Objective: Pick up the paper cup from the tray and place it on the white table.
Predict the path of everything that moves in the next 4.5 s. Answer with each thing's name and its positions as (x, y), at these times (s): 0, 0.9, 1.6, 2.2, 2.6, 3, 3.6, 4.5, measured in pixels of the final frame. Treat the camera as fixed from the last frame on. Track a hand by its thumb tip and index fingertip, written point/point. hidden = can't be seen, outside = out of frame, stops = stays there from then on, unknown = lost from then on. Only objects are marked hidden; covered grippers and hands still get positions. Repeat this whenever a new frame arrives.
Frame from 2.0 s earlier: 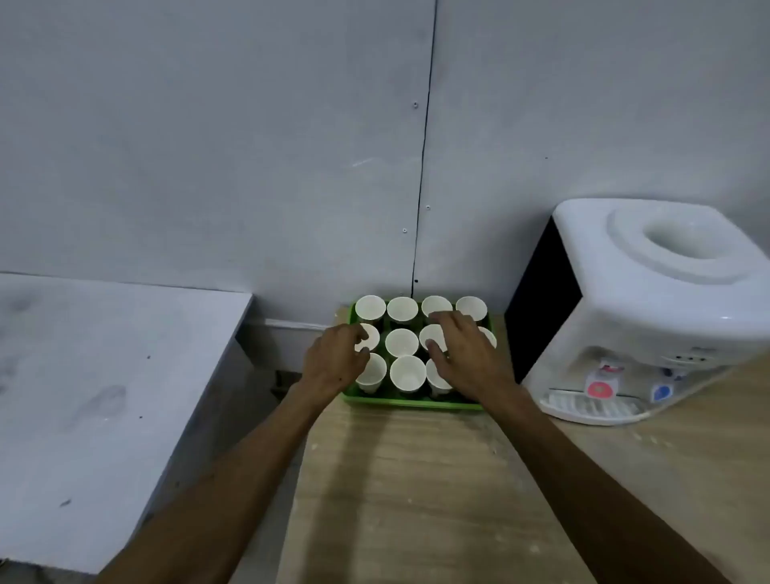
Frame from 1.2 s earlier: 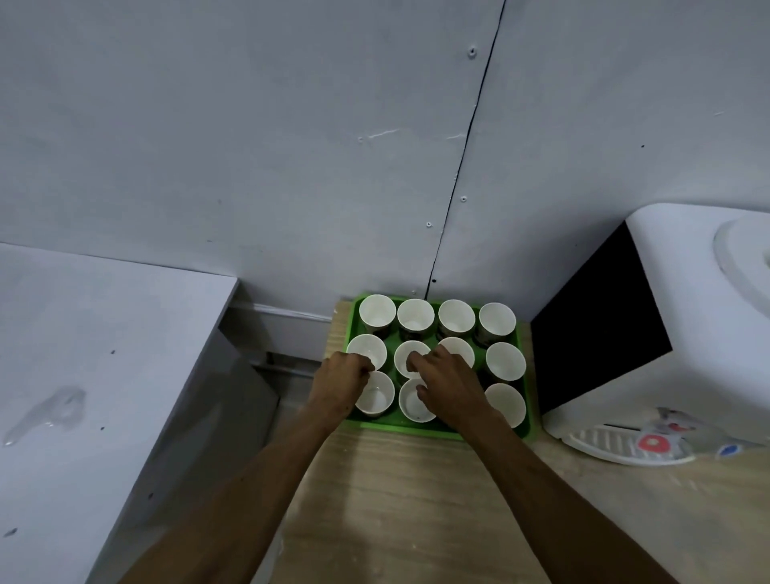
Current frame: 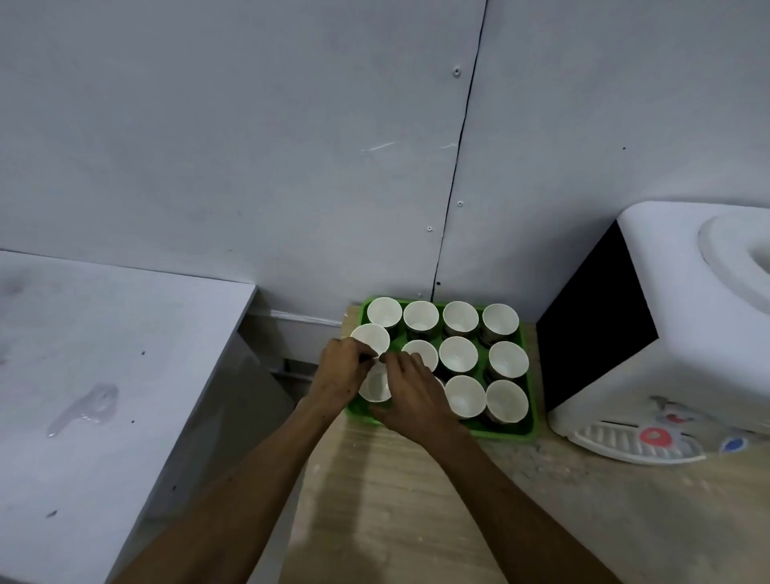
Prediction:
white paper cup with dark print: (377, 383) (411, 406) (403, 404) (179, 443) outside outside outside outside
white paper cup with dark print: (369, 342) (367, 367) (376, 376) stops
left hand: (373, 359)/(377, 353) (367, 382)/(368, 377) (357, 394)/(363, 383) (137, 453)/(191, 436) outside outside outside outside
right hand: (373, 407)/(384, 366) (389, 423)/(415, 381) (376, 428)/(401, 385) (96, 516)/(141, 425) outside outside outside outside

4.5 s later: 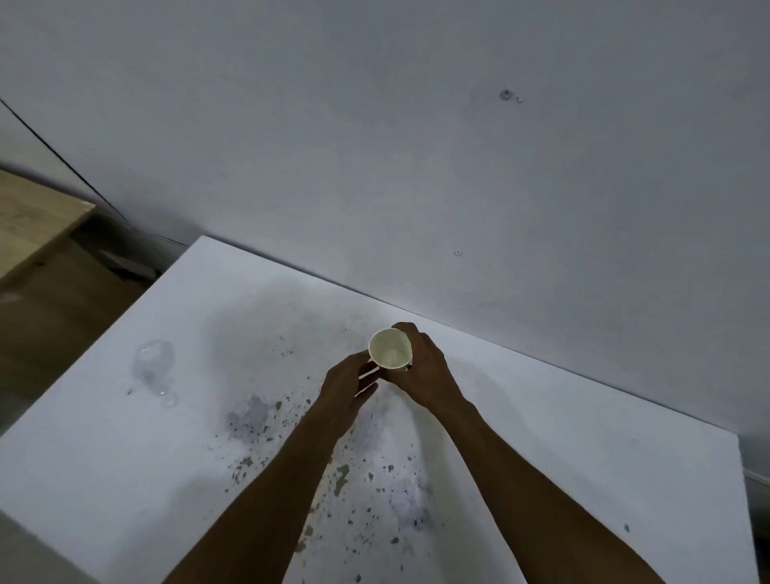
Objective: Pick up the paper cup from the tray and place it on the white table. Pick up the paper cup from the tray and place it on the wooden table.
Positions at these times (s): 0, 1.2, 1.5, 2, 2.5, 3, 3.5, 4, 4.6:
left hand: (367, 359)/(373, 357) (507, 557)/(495, 491) outside outside outside outside outside unknown
right hand: (373, 370)/(391, 334) (547, 573)/(557, 510) outside unknown

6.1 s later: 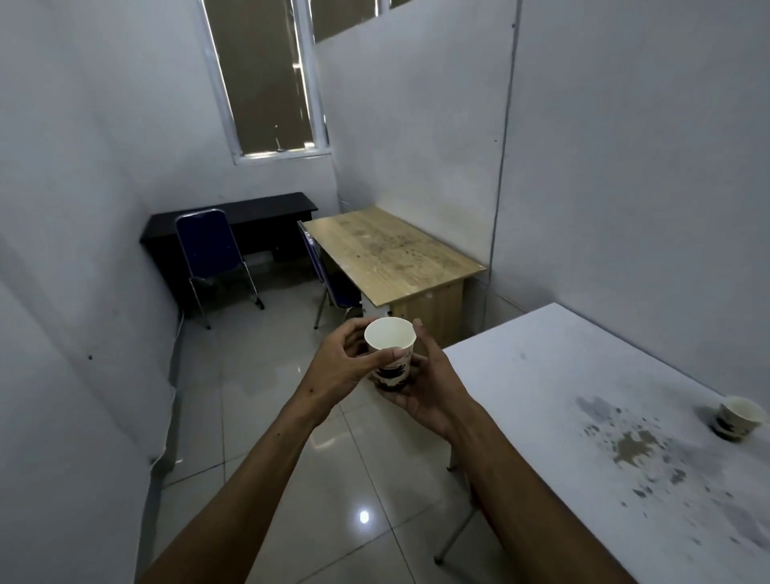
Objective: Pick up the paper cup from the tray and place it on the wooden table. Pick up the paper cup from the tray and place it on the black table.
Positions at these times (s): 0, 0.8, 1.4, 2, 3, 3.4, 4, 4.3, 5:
white paper cup with dark print: (390, 348) (333, 232) (362, 204) (383, 213) (399, 234) (399, 234) (399, 234) (399, 234) hidden
left hand: (400, 352)/(385, 320) (329, 223)/(326, 213) (360, 196)/(358, 191) (381, 206)/(378, 201) (396, 224)/(396, 222) (395, 214)/(399, 213) (407, 218)/(417, 215) (405, 235)/(419, 232) (441, 332)/(478, 332)
right hand: (412, 328)/(384, 349) (341, 216)/(330, 236) (366, 190)/(358, 204) (386, 204)/(383, 206) (400, 223)/(399, 224) (403, 217)/(406, 221) (411, 220)/(425, 221) (404, 239)/(421, 240) (429, 342)/(455, 363)

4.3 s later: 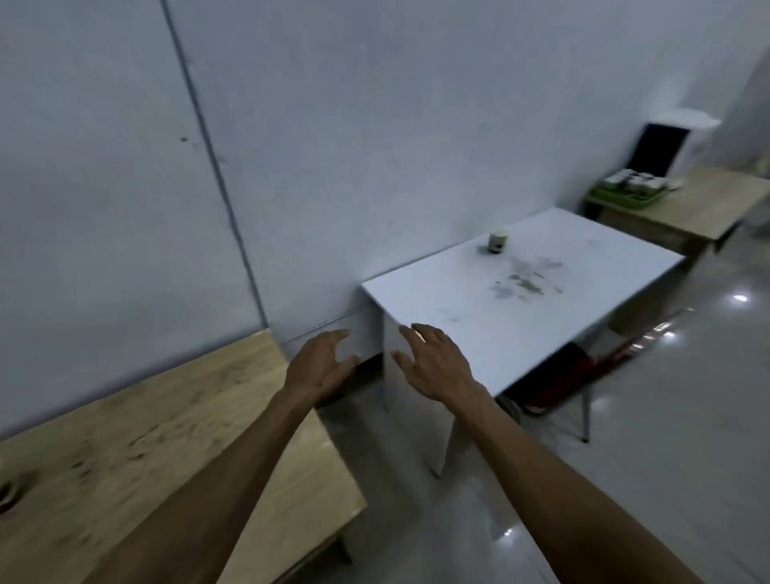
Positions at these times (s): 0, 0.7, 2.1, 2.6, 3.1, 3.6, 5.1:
white paper cup with dark print: hidden hidden (609, 186) (609, 186) (609, 186) (609, 184) (670, 151)
left hand: (360, 354)/(348, 331) (706, 283)/(693, 256) (758, 183)/(742, 176) (702, 170)/(684, 165) (658, 170)/(645, 170) (624, 178)/(607, 173) (701, 141)/(681, 133)
right hand: (398, 349)/(405, 323) (733, 289)/(741, 275) outside (726, 160)/(721, 156) (678, 156)/(670, 153) (636, 160)/(629, 159) (683, 135)/(668, 153)

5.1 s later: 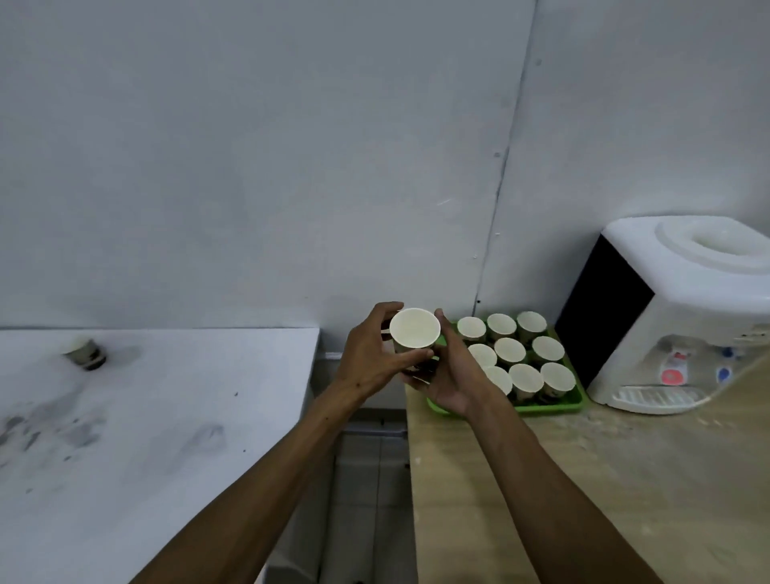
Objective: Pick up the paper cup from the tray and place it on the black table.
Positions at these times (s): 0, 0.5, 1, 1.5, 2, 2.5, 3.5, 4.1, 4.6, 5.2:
white paper cup with dark print: (414, 336) (161, 437) outside hidden hidden hidden hidden hidden outside outside
left hand: (433, 356)/(405, 307) (178, 452)/(153, 401) outside outside unknown
right hand: (433, 314)/(401, 340) (189, 390)/(181, 433) outside outside unknown

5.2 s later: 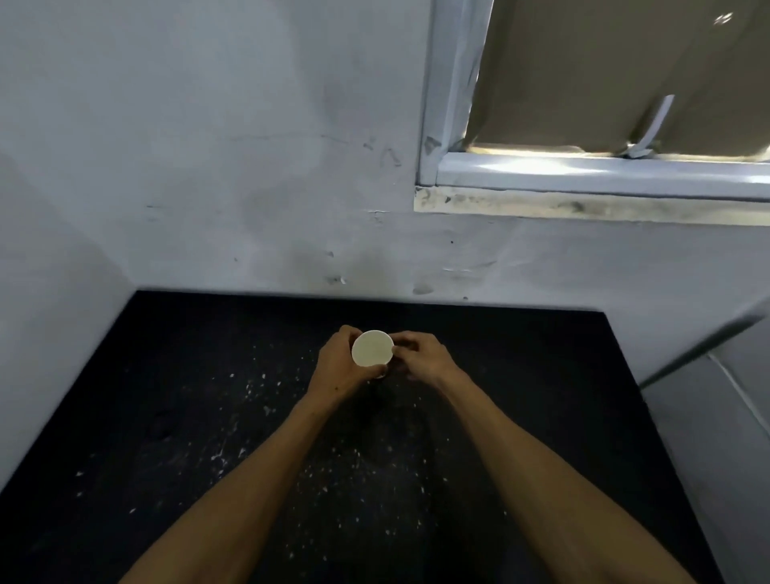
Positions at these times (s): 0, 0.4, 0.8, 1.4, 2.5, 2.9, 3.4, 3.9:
white paper cup with dark print: (373, 352) (361, 318) (360, 316) hidden hidden hidden hidden hidden
left hand: (390, 369)/(365, 338) (373, 341)/(357, 312) (373, 340)/(354, 309) (403, 329)/(394, 293) unknown
right hand: (392, 350)/(384, 341) (377, 328)/(371, 321) (380, 326)/(374, 323) (425, 327)/(439, 307) unknown

